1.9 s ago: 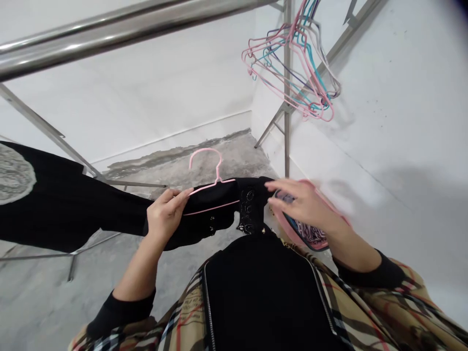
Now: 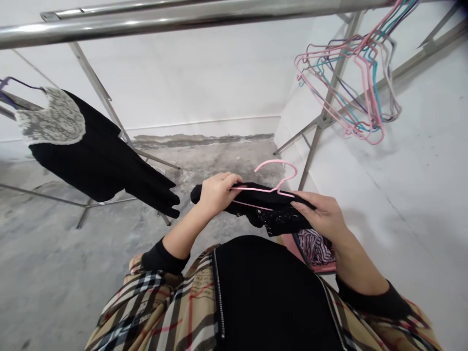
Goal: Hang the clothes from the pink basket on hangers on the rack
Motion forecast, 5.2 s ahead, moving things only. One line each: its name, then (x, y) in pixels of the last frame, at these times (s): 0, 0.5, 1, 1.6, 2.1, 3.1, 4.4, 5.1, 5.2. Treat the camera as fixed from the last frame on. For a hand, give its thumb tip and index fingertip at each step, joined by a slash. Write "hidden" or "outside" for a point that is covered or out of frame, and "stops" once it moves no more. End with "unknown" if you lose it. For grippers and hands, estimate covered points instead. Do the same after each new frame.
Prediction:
black top with embellished neckline: (256, 205) (260, 206) (252, 215) (256, 223) (261, 211) (255, 209) (243, 202) (233, 207) (229, 205)
pink hanger: (275, 192) (287, 190) (281, 205) (283, 213) (279, 193) (266, 194) (229, 177) (225, 182) (222, 179)
left hand: (241, 184)/(239, 183) (219, 184)/(226, 174) (221, 198)/(227, 191) (222, 211)/(227, 213) (209, 190)/(218, 182) (230, 192)/(229, 179) (212, 177)/(210, 168) (218, 176)/(220, 176) (215, 174)/(217, 171)
right hand: (294, 203)/(287, 193) (302, 202)/(297, 195) (299, 213)/(289, 207) (300, 220)/(289, 212) (297, 202)/(290, 196) (283, 203)/(278, 196) (286, 212)/(278, 212) (273, 213)/(267, 215) (270, 210)/(262, 208)

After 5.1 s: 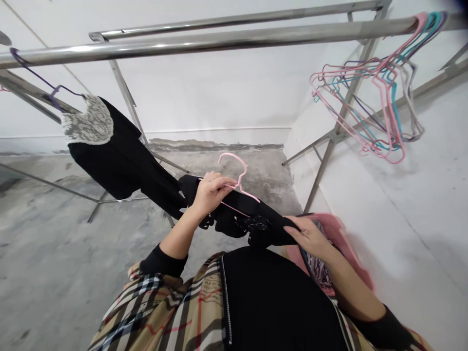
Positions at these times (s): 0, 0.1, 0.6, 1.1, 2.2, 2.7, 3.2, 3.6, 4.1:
black top with embellished neckline: (245, 215) (241, 213) (213, 182) (172, 169) (158, 154) stops
pink hanger: (238, 189) (236, 187) (190, 125) (126, 91) hidden hidden hidden hidden (122, 92)
striped shirt: (319, 269) (319, 269) (319, 269) (319, 269) (319, 269) (334, 260) (356, 246) (410, 236) (346, 200)
left hand: (233, 184)/(234, 183) (230, 181)/(231, 178) (210, 208)/(209, 200) (177, 230)/(177, 223) (263, 213)/(261, 210) (282, 216)/(273, 214) (295, 219)/(289, 218) (363, 238)/(366, 207) (349, 156)/(336, 157)
right hand: (286, 226)/(279, 227) (283, 222)/(274, 219) (234, 171)/(228, 167) (150, 130)/(145, 128) unknown

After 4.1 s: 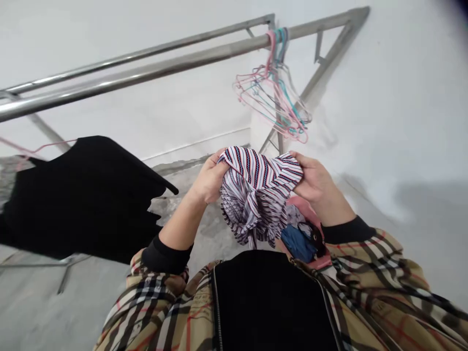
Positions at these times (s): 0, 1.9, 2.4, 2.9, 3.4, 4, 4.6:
striped shirt: (257, 190) (186, 239) (198, 238) (189, 242) (191, 236) (218, 224) (219, 214)
pink hanger: hidden (267, 95) (263, 95) (247, 97) (224, 197) (221, 190) (235, 183)
left hand: (239, 157)/(238, 158) (183, 214)/(185, 214) (181, 217)/(187, 217) (185, 217)/(189, 222) (191, 216)/(199, 217) (210, 209)/(214, 209) (205, 202)/(210, 203)
right hand: (286, 156)/(285, 159) (290, 143)/(296, 131) (277, 138)/(278, 137) (259, 123)/(257, 128) (219, 208)/(221, 205) (220, 210)/(224, 207) (234, 201)/(235, 196)

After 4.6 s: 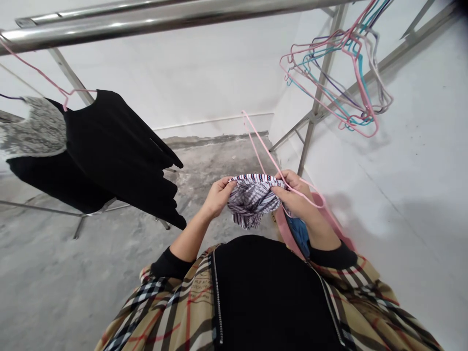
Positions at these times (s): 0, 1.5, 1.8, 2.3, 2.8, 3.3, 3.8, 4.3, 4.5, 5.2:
striped shirt: (253, 198) (244, 205) (241, 203) (229, 205) (238, 199) (236, 201) (244, 199) (254, 203) stops
pink hanger: (276, 168) (266, 196) (264, 181) (241, 180) (228, 185) (224, 180) (231, 180) (240, 176) (255, 172) (281, 179)
left hand: (240, 183)/(242, 185) (239, 193)/(243, 191) (228, 185)/(233, 182) (216, 186)/(218, 183) (203, 194)/(207, 188) (206, 190)/(209, 188) (214, 189)/(215, 192) (214, 183)/(214, 175) (206, 181)/(205, 174) (212, 188)/(214, 187)
right hand: (272, 187)/(274, 182) (268, 191)/(264, 192) (273, 207)/(271, 212) (273, 193)/(268, 193) unknown

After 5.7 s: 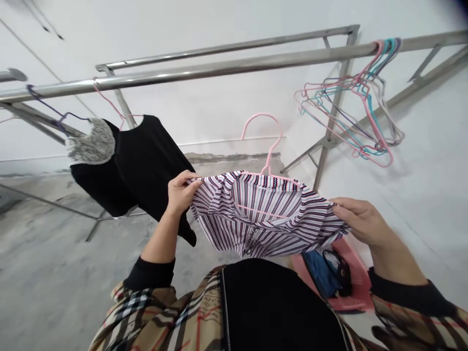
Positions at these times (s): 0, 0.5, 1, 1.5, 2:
black top with embellished neckline: (150, 164) (150, 164) (150, 164) (146, 194) (143, 194)
striped shirt: (263, 214) (236, 186) (192, 185) (175, 212) (168, 189)
pink hanger: (266, 175) (206, 105) (149, 106) (140, 143) (119, 100)
left hand: (202, 179)/(201, 177) (218, 215)/(218, 208) (188, 224)/(189, 217) (135, 160)/(115, 144) (121, 150)/(118, 139)
right hand: (330, 205)/(319, 204) (258, 141)/(255, 153) (180, 154)/(171, 154) (172, 165)/(161, 159) (156, 144)/(150, 133)

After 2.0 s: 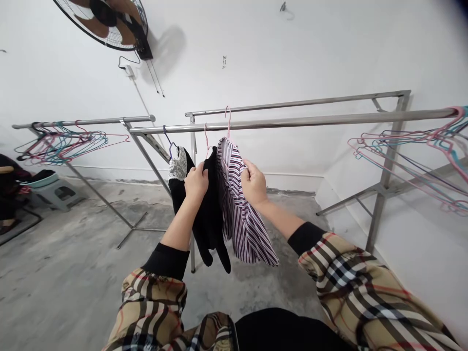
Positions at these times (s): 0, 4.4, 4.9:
black top with embellished neckline: (211, 210) (201, 181) (201, 181)
striped shirt: (244, 210) (220, 188) (220, 188)
pink hanger: (229, 137) (209, 148) (209, 148)
light grey garment: hidden (367, 228) (360, 215)
left hand: (206, 171)/(204, 162) (342, 188)/(354, 192) (303, 204)/(316, 212)
right hand: (244, 170)/(238, 161) (407, 244)/(385, 227) (394, 170)/(378, 171)

